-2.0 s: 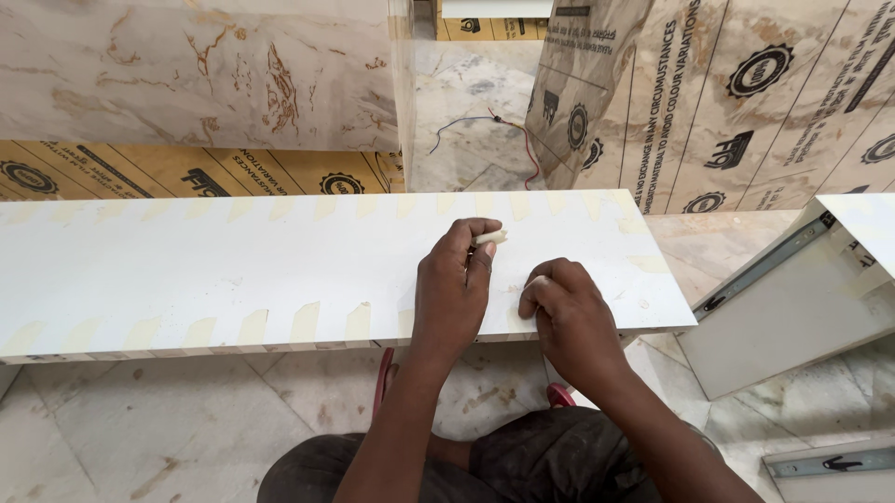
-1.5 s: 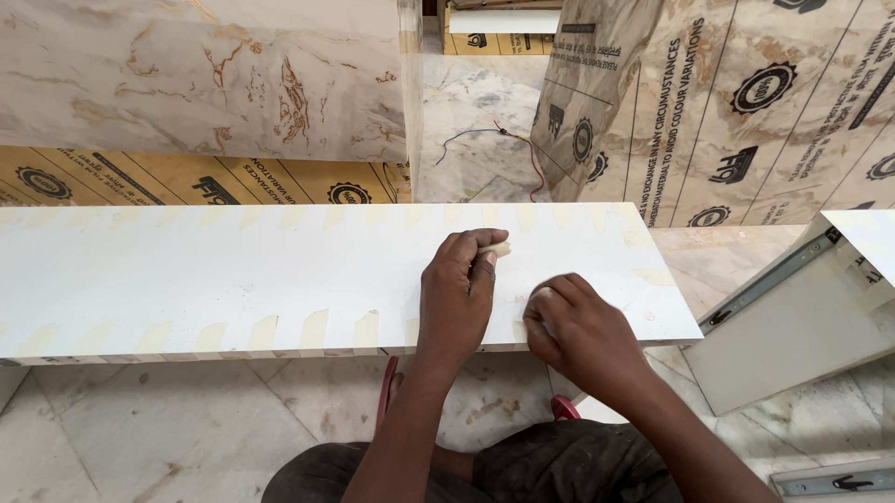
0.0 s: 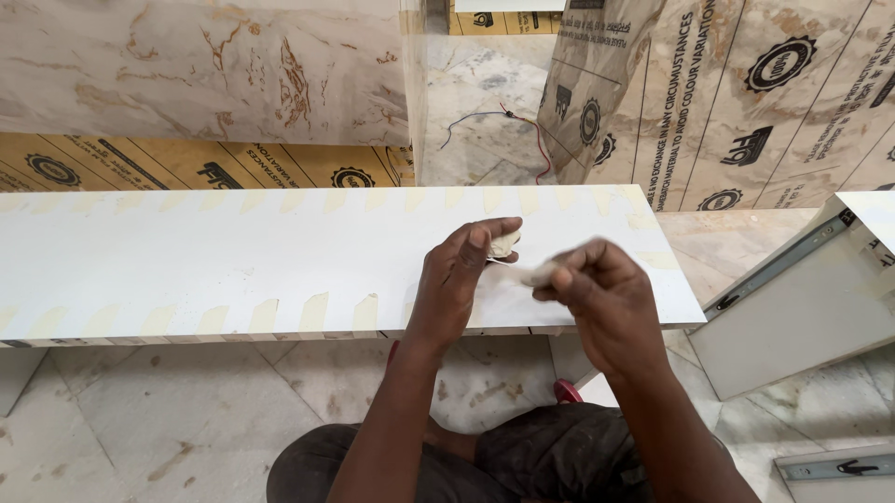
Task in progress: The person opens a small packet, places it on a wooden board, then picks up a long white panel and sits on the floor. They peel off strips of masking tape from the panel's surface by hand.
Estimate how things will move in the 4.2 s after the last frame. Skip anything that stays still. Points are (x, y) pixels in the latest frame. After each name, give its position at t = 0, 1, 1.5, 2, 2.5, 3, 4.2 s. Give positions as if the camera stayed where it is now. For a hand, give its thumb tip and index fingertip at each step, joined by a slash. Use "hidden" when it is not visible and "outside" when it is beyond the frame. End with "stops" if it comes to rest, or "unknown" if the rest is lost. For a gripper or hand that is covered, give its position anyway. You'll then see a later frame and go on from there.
crumpled wad of masking tape: (503, 243) (512, 261) (475, 236) (460, 242) (454, 240) stops
left hand: (484, 230)/(514, 223) (513, 271)/(521, 244) (476, 245)/(459, 242) (461, 247)/(462, 217) (459, 245)/(456, 223) stops
right hand: (561, 279)/(567, 278) (526, 243)/(513, 240) (514, 296)/(501, 291) (500, 297)/(493, 293) (506, 295)/(496, 289) (499, 298)/(488, 294) (487, 308)/(494, 299)

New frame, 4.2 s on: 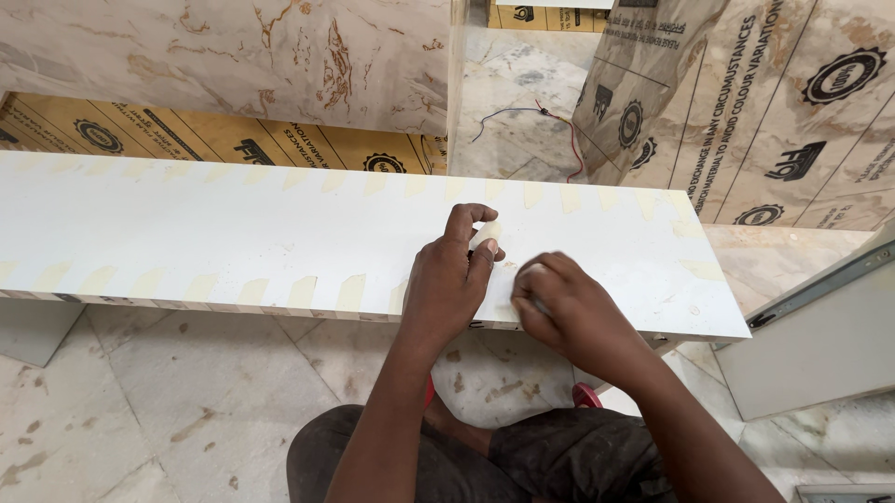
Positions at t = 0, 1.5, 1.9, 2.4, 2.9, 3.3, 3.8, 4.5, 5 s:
crumpled wad of masking tape: (487, 235) (500, 246) (496, 251) (499, 267) (503, 258) (534, 277) (575, 276) (566, 269) (600, 270)
strip of masking tape: (508, 284) (496, 319) (537, 255) (538, 250) (524, 254) hidden hidden hidden hidden
left hand: (492, 239)/(490, 217) (492, 249)/(510, 225) (499, 254)/(508, 234) (485, 254)/(490, 251) (494, 259)/(499, 249) (519, 274)/(538, 254) (596, 277)/(579, 268) (588, 276)/(586, 262) (630, 286)/(606, 258)
right hand: (518, 306)/(525, 297) (524, 334)/(518, 324) (532, 270)/(527, 250) (530, 257)/(517, 247) (510, 263)/(512, 246) (564, 266)/(558, 248) (665, 262)/(650, 258) (669, 261)/(660, 257) (653, 265)/(636, 254)

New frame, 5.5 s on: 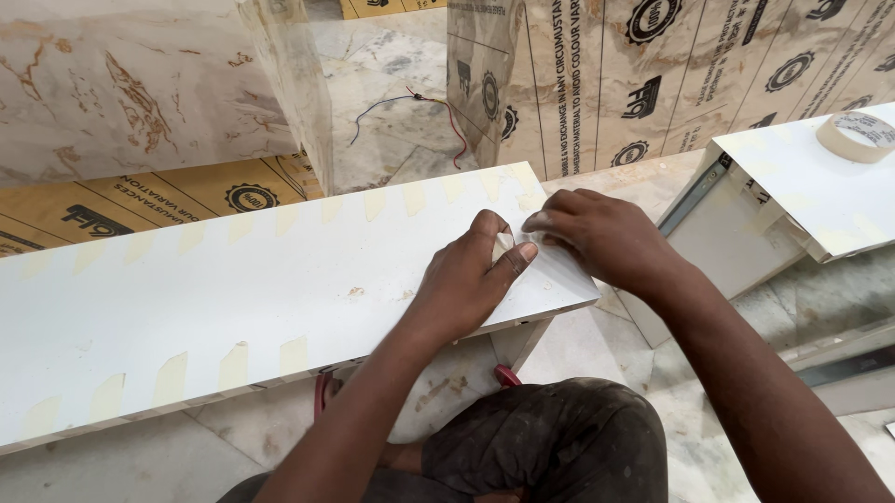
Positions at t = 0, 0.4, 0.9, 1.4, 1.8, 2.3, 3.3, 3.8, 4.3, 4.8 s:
strip of masking tape: hidden hidden (553, 245) (581, 236) hidden hidden (529, 240) hidden hidden hidden
left hand: (533, 247)/(503, 240) (530, 244)/(501, 238) (532, 239)/(500, 234) (535, 247)/(505, 238) (535, 255)/(533, 241) (507, 243)/(520, 204) (515, 246)/(510, 244) (506, 247)/(514, 217) (493, 235)/(503, 218) (495, 237)/(502, 218)
right hand: (555, 239)/(537, 227) (561, 235)/(550, 224) (547, 245)/(584, 253) (588, 222)/(594, 234) (577, 244)/(567, 253) (589, 269)/(573, 270) (545, 248)/(554, 239) (514, 300)/(517, 248) (565, 198)/(563, 190) (559, 197)/(550, 189)

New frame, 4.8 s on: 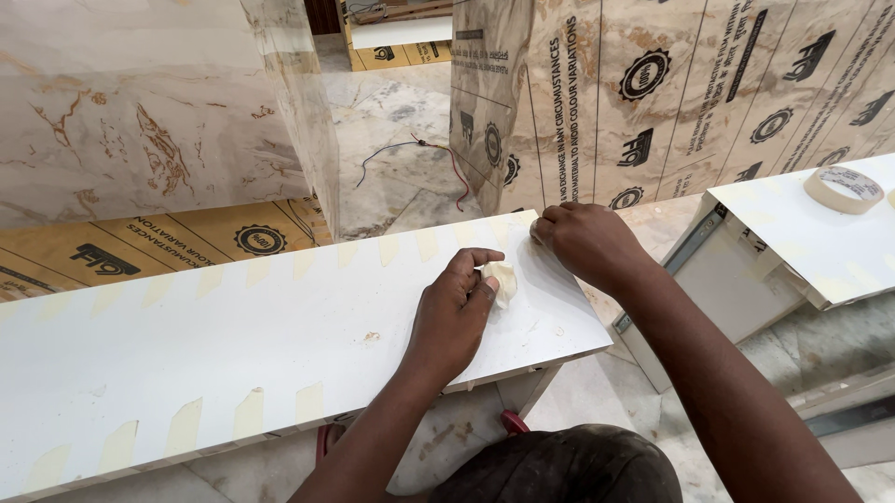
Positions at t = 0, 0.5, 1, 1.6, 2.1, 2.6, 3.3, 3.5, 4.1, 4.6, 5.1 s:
crumpled wad of masking tape: (499, 282) (498, 285) (496, 270) (494, 234) (490, 237) (491, 236) (488, 241) (489, 233) (495, 233) (475, 223) (478, 231)
strip of masking tape: (519, 221) (519, 221) (533, 226) (530, 214) (523, 216) (518, 204) (532, 222) (535, 226) (519, 179) hidden hidden
left hand: (494, 280)/(501, 262) (493, 283)/(500, 265) (493, 269)/(496, 251) (490, 230)/(494, 218) (483, 234)/(487, 222) (485, 233)/(488, 221) (483, 230)/(488, 219) (484, 228)/(487, 216) (493, 230)/(485, 195) (470, 217)/(473, 213) (478, 229)/(481, 192)
right hand: (553, 240)/(544, 232) (543, 242)/(543, 236) (544, 217)/(549, 217) (542, 201)/(545, 204) (566, 195)/(535, 207) (515, 209)/(519, 215) (513, 228)/(512, 234) (542, 208)/(543, 217) (537, 152)/(528, 164) (498, 272)/(484, 233) (515, 236)/(498, 236)

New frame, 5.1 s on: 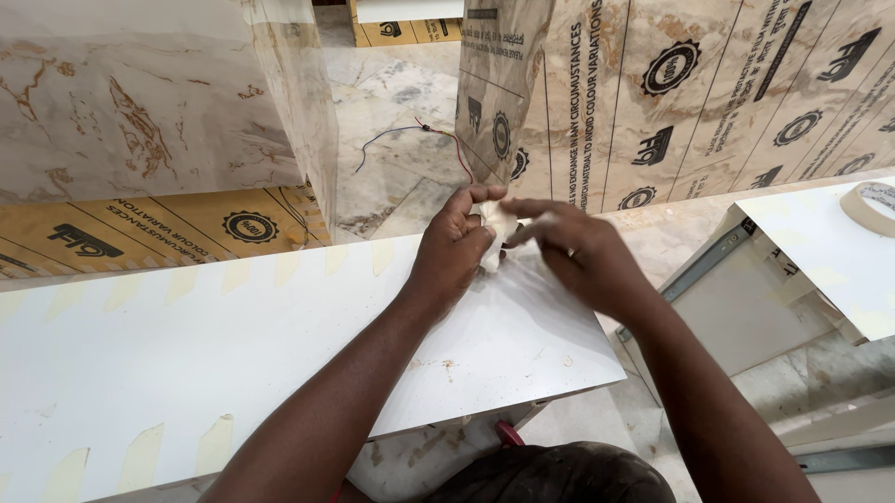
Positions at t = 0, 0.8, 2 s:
crumpled wad of masking tape: (495, 232) (520, 213) (506, 218)
left hand: (496, 229)/(500, 189) (513, 239)/(506, 236) (509, 220)/(504, 211)
right hand: (536, 239)/(518, 239) (530, 226)/(526, 208) (537, 227)/(523, 210)

